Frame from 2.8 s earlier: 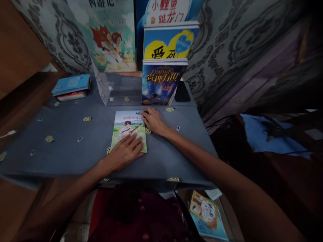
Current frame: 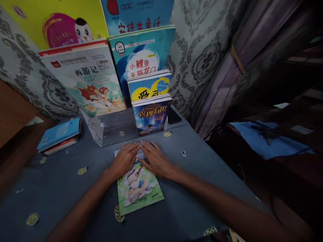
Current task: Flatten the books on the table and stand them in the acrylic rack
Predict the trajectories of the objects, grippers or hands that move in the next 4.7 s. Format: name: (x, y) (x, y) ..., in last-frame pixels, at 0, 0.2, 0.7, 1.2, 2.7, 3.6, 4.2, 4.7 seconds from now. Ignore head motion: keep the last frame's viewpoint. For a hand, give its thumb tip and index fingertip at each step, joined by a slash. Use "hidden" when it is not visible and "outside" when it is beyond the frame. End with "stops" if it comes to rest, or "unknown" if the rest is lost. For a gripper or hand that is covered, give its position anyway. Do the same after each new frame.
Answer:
left hand: (134, 154)/(143, 147) (134, 154)/(142, 147) (137, 156)/(143, 149) (137, 156)/(144, 150) (143, 172)/(148, 163) (147, 194)/(153, 182) (150, 223)/(156, 204) (120, 228)/(128, 210)
right hand: (140, 159)/(138, 146) (140, 159)/(137, 146) (141, 164)/(138, 148) (142, 165)/(139, 149) (149, 183)/(143, 164) (156, 203)/(146, 181) (165, 223)/(151, 201) (166, 222)/(151, 202)

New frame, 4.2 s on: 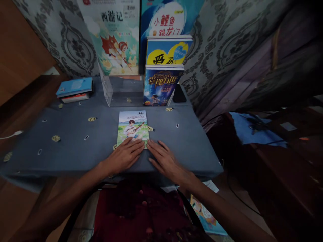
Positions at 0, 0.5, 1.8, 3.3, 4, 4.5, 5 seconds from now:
green paperback with a boy playing guitar on the cover: (133, 129) (133, 129) (134, 105) (136, 133) stops
left hand: (139, 155)/(146, 148) (118, 153)/(125, 146) (118, 106)/(119, 100) (123, 126)/(126, 119) (141, 121)/(145, 116) (144, 122)/(148, 117) (144, 122)/(147, 118)
right hand: (149, 159)/(143, 145) (150, 157)/(143, 144) (149, 110)/(148, 103) (143, 122)/(140, 114) (147, 114)/(144, 106) (147, 116)/(142, 109) (148, 123)/(142, 114)

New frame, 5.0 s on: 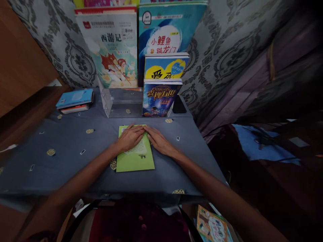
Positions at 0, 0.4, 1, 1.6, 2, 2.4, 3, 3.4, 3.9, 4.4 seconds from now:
left hand: (143, 135)/(146, 131) (143, 137)/(146, 131) (144, 143)/(148, 136) (144, 153)/(148, 146) (143, 159)/(148, 152) (143, 168)/(149, 159) (134, 179)/(143, 171) (116, 181)/(124, 172) stops
right hand: (147, 136)/(141, 126) (147, 138)/(141, 128) (148, 144)/(142, 134) (151, 155)/(143, 144) (151, 163)/(144, 150) (152, 171)/(143, 157) (153, 179)/(143, 167) (148, 179)/(138, 170) (121, 165)/(116, 152) (122, 140)/(118, 131)

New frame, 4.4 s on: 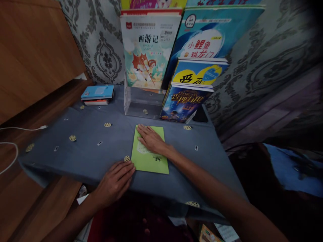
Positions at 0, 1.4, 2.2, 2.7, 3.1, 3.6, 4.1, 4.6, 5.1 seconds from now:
green paperback with a boy playing guitar on the cover: (150, 148) (150, 148) (152, 180) (155, 142) (148, 138) (149, 131) (145, 72) (142, 69) (141, 82)
left hand: (130, 177)/(139, 168) (138, 141)/(141, 132) (134, 162)/(142, 152) unknown
right hand: (137, 139)/(135, 129) (157, 147)/(153, 136) (168, 201)/(156, 189) (172, 146)/(164, 136) (159, 140)/(160, 125) (161, 134)/(160, 123) (158, 82)/(160, 78) (153, 76)/(153, 71) (150, 84)/(152, 80)

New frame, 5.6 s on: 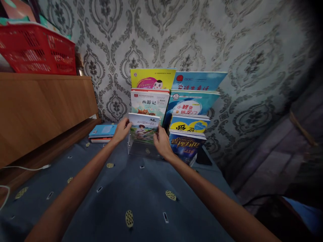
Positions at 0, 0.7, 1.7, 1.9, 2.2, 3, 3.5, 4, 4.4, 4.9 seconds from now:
light blue paperback: (103, 130) (103, 130) (106, 134) (105, 135) (102, 153) (147, 196) stops
left hand: (131, 123)/(131, 124) (121, 136)/(123, 129) (107, 142)/(110, 137) (106, 144)/(110, 140) (101, 164)/(106, 162) (158, 228)/(160, 219) (130, 181)/(135, 175) (131, 178)/(136, 172) (132, 178)/(135, 172) (147, 183)/(150, 177)
right hand: (155, 133)/(154, 121) (155, 139)/(155, 126) (154, 180)/(149, 171) (155, 179)/(149, 170) (154, 179)/(147, 171) (150, 190)/(141, 185) (148, 194)/(140, 188) (141, 199)/(138, 183) (164, 198)/(160, 181) (171, 191)/(164, 177)

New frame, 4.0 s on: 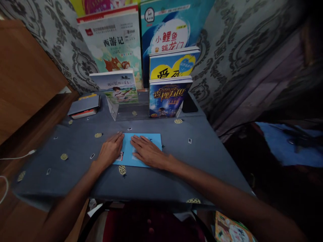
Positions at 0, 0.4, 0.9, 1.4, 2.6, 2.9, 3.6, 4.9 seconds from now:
left hand: (121, 141)/(125, 135) (121, 141)/(124, 135) (135, 142)/(138, 136) (154, 143)/(158, 137) (121, 139)/(126, 134) (116, 138)/(121, 133) (115, 138)/(121, 133) (131, 160)/(131, 158)
right hand: (132, 154)/(128, 143) (152, 148)/(148, 137) (158, 142)/(151, 132) (160, 137)/(155, 126) (156, 144)/(150, 134) (137, 148)/(132, 142) (115, 169)/(109, 162) (155, 160)/(147, 153)

